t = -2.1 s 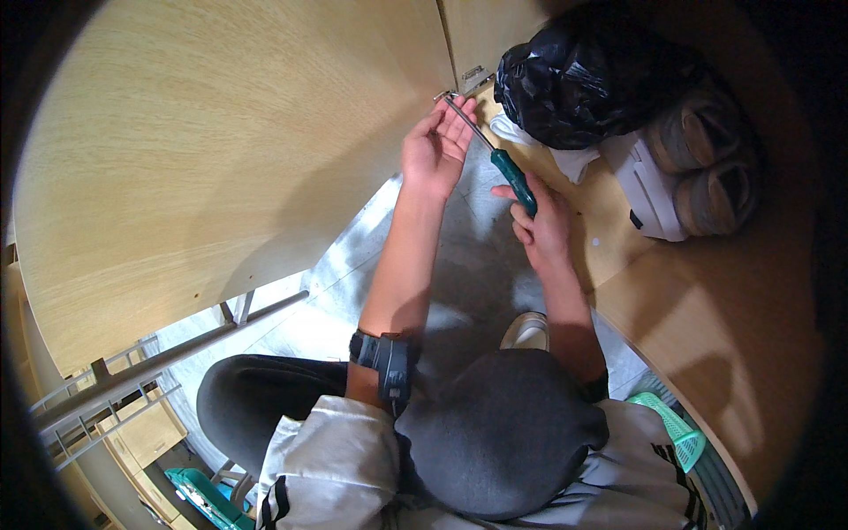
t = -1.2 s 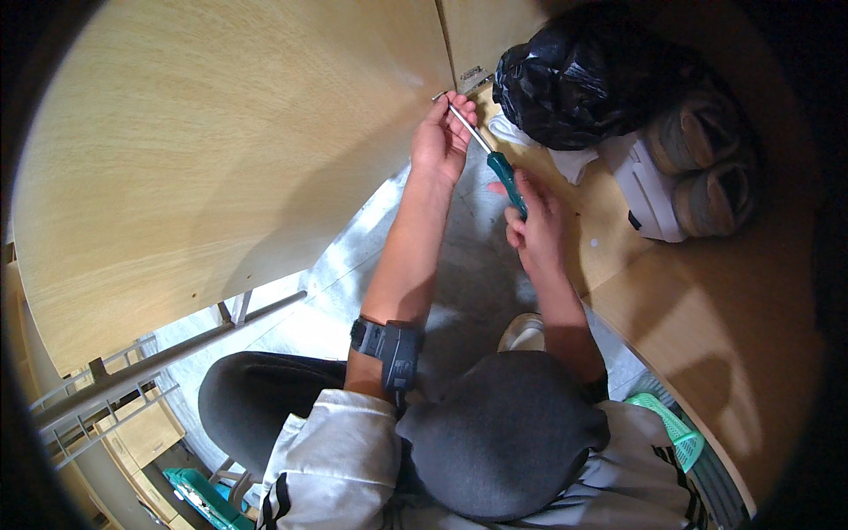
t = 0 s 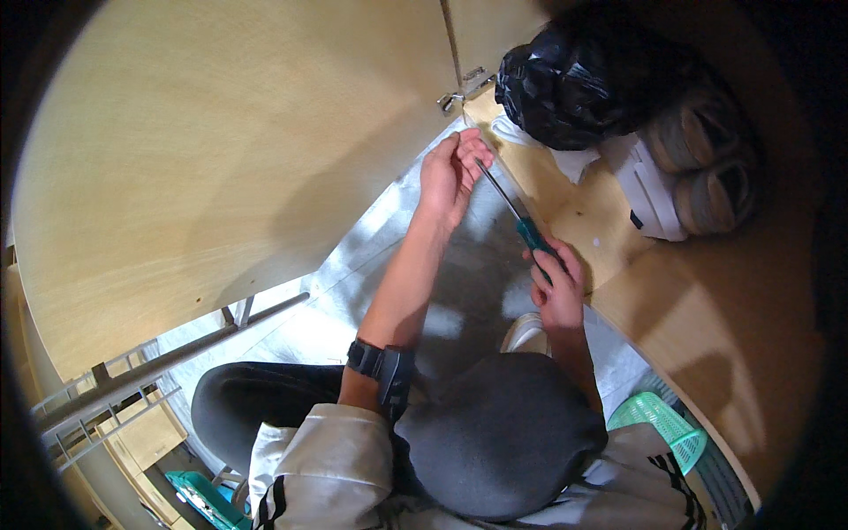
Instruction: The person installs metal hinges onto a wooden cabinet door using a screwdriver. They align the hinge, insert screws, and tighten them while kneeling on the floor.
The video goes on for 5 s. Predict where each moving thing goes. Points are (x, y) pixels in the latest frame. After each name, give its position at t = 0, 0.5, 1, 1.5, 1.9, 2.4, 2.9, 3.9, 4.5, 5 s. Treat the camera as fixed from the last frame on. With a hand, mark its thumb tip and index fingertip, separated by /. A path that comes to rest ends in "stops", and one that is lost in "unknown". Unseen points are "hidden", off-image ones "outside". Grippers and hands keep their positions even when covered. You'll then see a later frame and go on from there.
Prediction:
green-handled screwdriver: (523, 224) (530, 219) (580, 216) (598, 258) (614, 169) (533, 54) (524, 53) (535, 26) (543, 13) (551, 32)
left hand: (455, 133)/(476, 133) (471, 143)/(496, 136) (503, 163)/(519, 167) (497, 133)/(518, 132) (440, 34)/(471, 6) outside outside outside outside outside
right hand: (540, 251)/(541, 236) (549, 251)/(546, 229) (600, 260)/(598, 236) (620, 307)/(619, 273) (667, 289)/(653, 210) (588, 144)/(583, 97) (586, 136)/(571, 95) (628, 102)/(590, 69) (598, 98)/(617, 29) (582, 103)/(600, 69)

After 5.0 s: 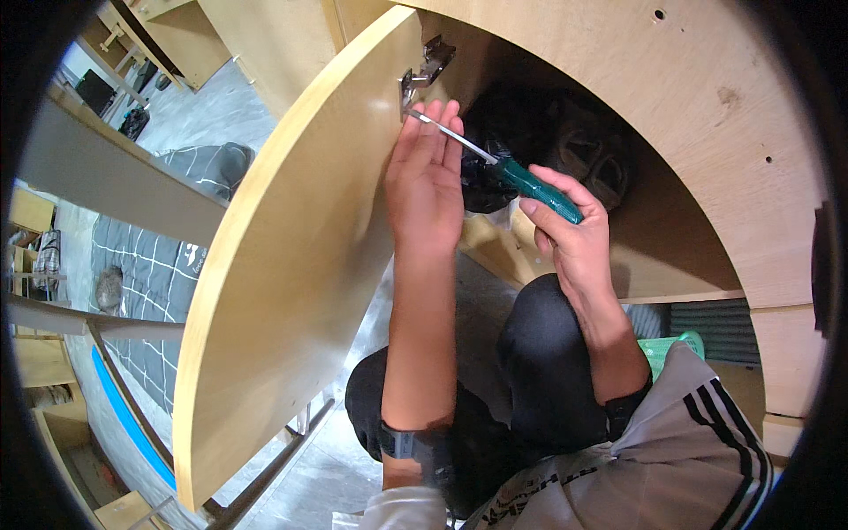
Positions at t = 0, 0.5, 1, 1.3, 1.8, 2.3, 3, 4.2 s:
left hand: (427, 124)/(422, 107) (406, 147)/(419, 113) (407, 143)/(422, 106) (406, 140)/(423, 104) (406, 137)/(425, 103) (404, 140)/(424, 105) (404, 140)/(424, 106) (417, 144)/(427, 103)
right hand: (526, 196)/(526, 174) (533, 181)/(529, 169) (540, 185)/(543, 163) (550, 187)/(534, 189) (539, 189)/(536, 181) (554, 180)/(544, 173) (559, 177)/(544, 174) (560, 181)/(557, 164)

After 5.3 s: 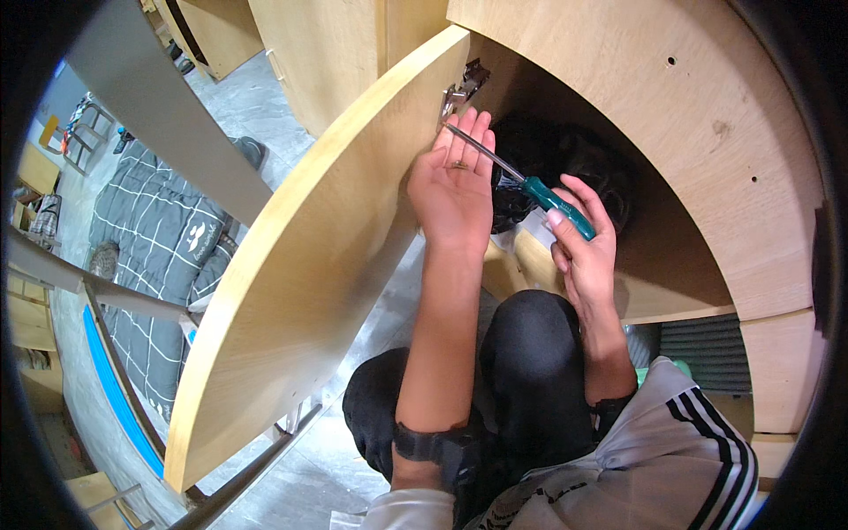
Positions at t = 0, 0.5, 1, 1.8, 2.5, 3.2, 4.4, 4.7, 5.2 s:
green-handled screwdriver: (527, 184) (523, 189) (524, 191) (534, 192) (544, 195) (539, 170) (544, 153) stops
small brass screws: (457, 166) (461, 157) (463, 152) (462, 154) (474, 155) hidden hidden hidden hidden
left hand: (447, 147)/(459, 114) (446, 119)/(461, 104) (450, 119)/(466, 106) (447, 121)/(464, 111) (465, 120)/(483, 112) (471, 112)/(470, 97) (471, 110)/(468, 95) (474, 108)/(467, 91) (469, 106)/(460, 90)
right hand: (558, 212)/(555, 201) (548, 222)/(538, 213) (560, 208)/(546, 201) (555, 224)/(560, 201) (563, 228)/(571, 204) (571, 203)/(564, 180) (569, 190)/(562, 159) (566, 195)/(570, 157) (571, 184)/(570, 164)

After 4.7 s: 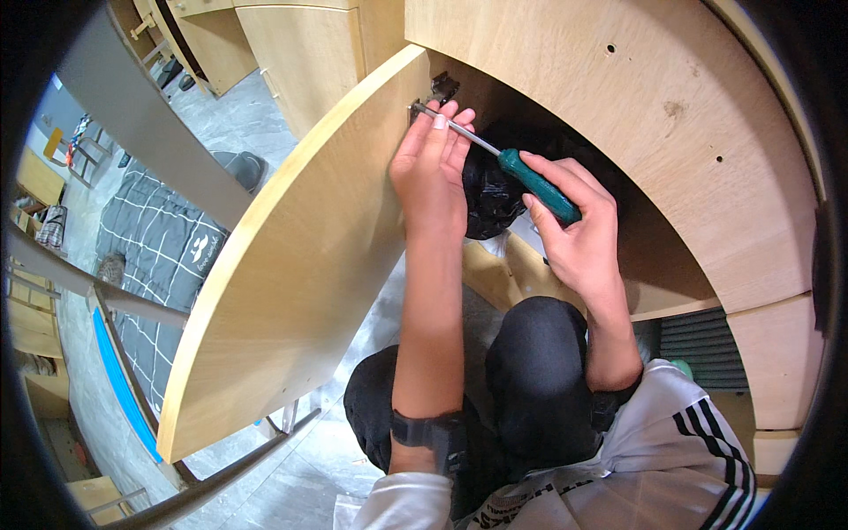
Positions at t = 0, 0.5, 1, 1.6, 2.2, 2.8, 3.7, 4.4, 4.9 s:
left hand: (439, 119)/(435, 103) (434, 117)/(428, 102) (432, 118)/(430, 102) (404, 132)/(431, 104) stops
right hand: (531, 196)/(532, 158) (535, 185)/(536, 165) (536, 188)/(544, 166) (551, 172)/(545, 173) (555, 173)/(542, 176) (547, 180)/(540, 187) (532, 187)/(538, 176) (545, 185)/(553, 166) (550, 180)/(544, 173)

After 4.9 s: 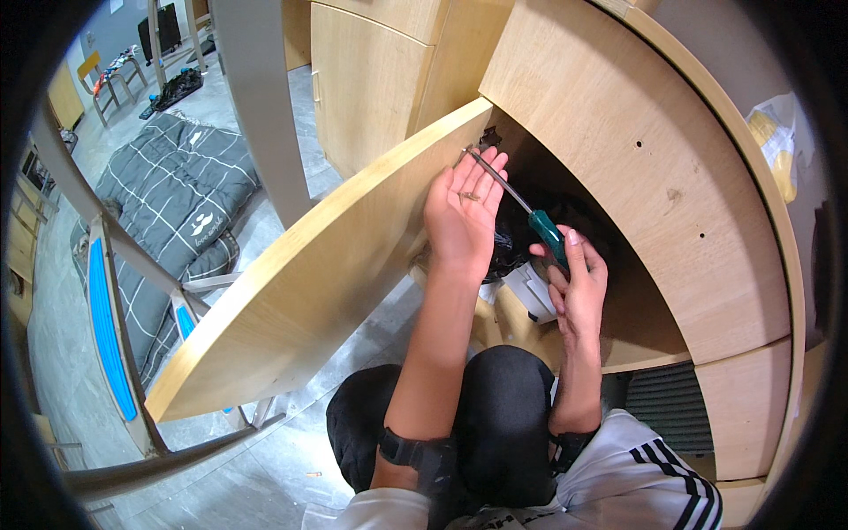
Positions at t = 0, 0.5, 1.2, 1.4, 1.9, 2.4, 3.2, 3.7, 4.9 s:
green-handled screwdriver: (537, 217) (535, 219) (537, 219) (535, 221) (535, 221) (533, 222) (535, 221) (540, 227) (540, 250)
right hand: (562, 238)/(556, 231) (558, 241)/(551, 234) (549, 248)/(557, 230) (563, 240)/(552, 230) (561, 242)/(551, 232) (559, 244)/(549, 234) (546, 257)/(557, 231) (550, 265)/(556, 238) (556, 283)/(558, 259)

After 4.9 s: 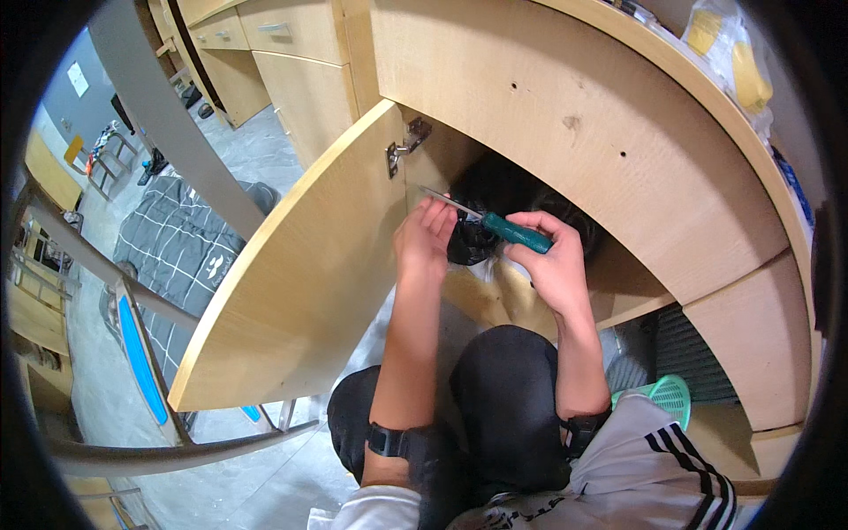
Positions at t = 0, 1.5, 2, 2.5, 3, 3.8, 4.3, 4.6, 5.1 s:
green-handled screwdriver: (489, 220) (524, 206) (453, 240) (497, 216) (493, 222) (496, 232) (488, 237) stops
small brass screws: hidden hidden hidden (447, 231) (452, 239) hidden hidden outside outside
left hand: (418, 207)/(431, 197) (496, 196)/(509, 193) (429, 223)/(441, 219) (438, 213)/(454, 202) (441, 223)/(463, 203) outside outside outside (458, 198)/(459, 196)
right hand: (512, 248)/(511, 224) (538, 232)/(536, 220) (467, 246)/(464, 245) (503, 227)/(501, 233) (499, 235)/(498, 237) (499, 243)/(497, 247) (495, 250)/(495, 252) (494, 252)/(491, 252) (494, 252)/(491, 244)

